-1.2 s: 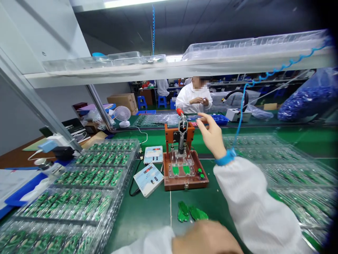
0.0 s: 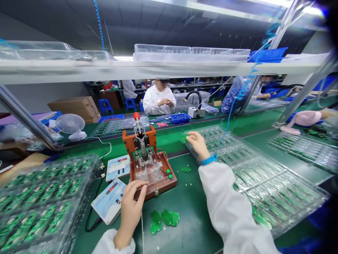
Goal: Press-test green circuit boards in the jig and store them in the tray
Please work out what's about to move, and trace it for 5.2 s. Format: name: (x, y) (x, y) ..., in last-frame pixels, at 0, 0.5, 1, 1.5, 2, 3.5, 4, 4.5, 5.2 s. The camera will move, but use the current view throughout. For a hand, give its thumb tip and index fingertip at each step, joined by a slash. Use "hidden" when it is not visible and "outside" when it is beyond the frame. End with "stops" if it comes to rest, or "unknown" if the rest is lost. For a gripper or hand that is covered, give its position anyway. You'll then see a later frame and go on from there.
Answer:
red-handled jig lever: (137, 116) (137, 116) (137, 116) (137, 116) (137, 116) (137, 116) (137, 111) (140, 147) (143, 152)
green oval circuit board: (184, 140) (193, 137) (192, 138) (190, 139) (188, 140) (188, 140) hidden hidden hidden
green oval circuit board: (156, 217) (156, 217) (156, 217) (156, 217) (156, 220) (143, 180) stops
green oval circuit board: (167, 217) (167, 217) (167, 217) (167, 217) (169, 219) (154, 176) stops
left hand: (145, 187)/(147, 186) (145, 189)/(149, 188) (147, 190)/(150, 188) (145, 195)/(149, 194) (158, 223)/(155, 216) (154, 197)/(157, 191) (169, 210)/(171, 202) (168, 208)/(171, 201) (170, 207)/(171, 202)
right hand: (183, 137)/(185, 136) (189, 130)/(192, 131) (187, 130)/(189, 130) (183, 135)/(184, 132) (171, 231)/(164, 216) (166, 149)/(165, 148) (132, 100)/(131, 107) (146, 152)/(134, 145) (151, 164)/(140, 161)

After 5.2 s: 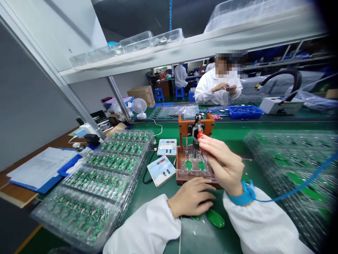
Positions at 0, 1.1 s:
left hand: (214, 204)/(217, 200) (168, 174)/(169, 151)

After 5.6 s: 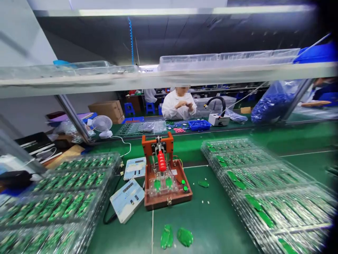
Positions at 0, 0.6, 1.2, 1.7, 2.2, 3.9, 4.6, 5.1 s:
red-handled jig lever: (162, 161) (162, 161) (162, 161) (162, 161) (162, 161) (162, 161) (161, 165) (157, 127)

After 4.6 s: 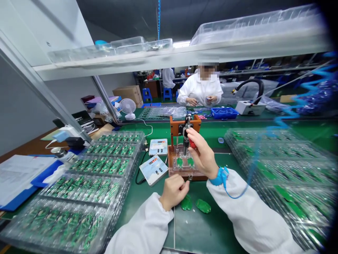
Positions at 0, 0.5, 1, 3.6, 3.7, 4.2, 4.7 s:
red-handled jig lever: (192, 141) (193, 104) (187, 103) stops
green oval circuit board: (191, 162) (191, 162) (191, 162) outside hidden hidden hidden
left hand: (187, 182)/(181, 192) (180, 177)/(175, 188) (176, 167)/(178, 164) (192, 198)/(193, 195) (190, 196)/(191, 194) (185, 210)/(191, 204) (187, 204)/(190, 197)
right hand: (190, 148)/(188, 134) (195, 93)/(185, 88) (205, 137)/(203, 132) outside (293, 226)/(284, 220) (206, 214)/(196, 199) (205, 209)/(197, 194)

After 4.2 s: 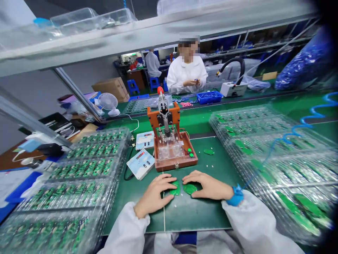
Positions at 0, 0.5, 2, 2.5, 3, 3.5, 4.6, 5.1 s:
red-handled jig lever: (161, 91) (161, 91) (161, 91) (161, 91) (161, 91) (161, 91) (151, 92) (161, 126)
green oval circuit board: (175, 188) (173, 186) (166, 152) stops
green oval circuit board: (190, 188) (187, 186) (176, 150) stops
left hand: (173, 196)/(178, 190) (173, 191)/(175, 184) (165, 160)/(165, 158) (169, 163)/(169, 163) (164, 159)/(166, 157) (164, 158)/(167, 154) (151, 156)/(152, 151) (152, 155)/(153, 151)
right hand: (192, 196)/(183, 185) (189, 193)/(182, 180) (167, 173)/(166, 173) (180, 178)/(178, 181) (204, 165)/(199, 163) (176, 151)/(174, 151) (159, 88)/(150, 77) (172, 140)/(159, 132)

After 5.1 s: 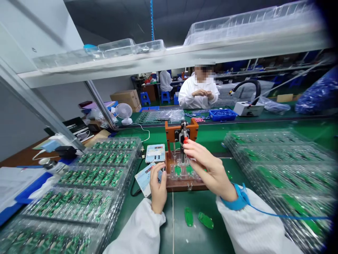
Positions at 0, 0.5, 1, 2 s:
left hand: (165, 171)/(165, 166) (155, 179)/(157, 157) (156, 183)/(158, 157) (153, 186)/(155, 157)

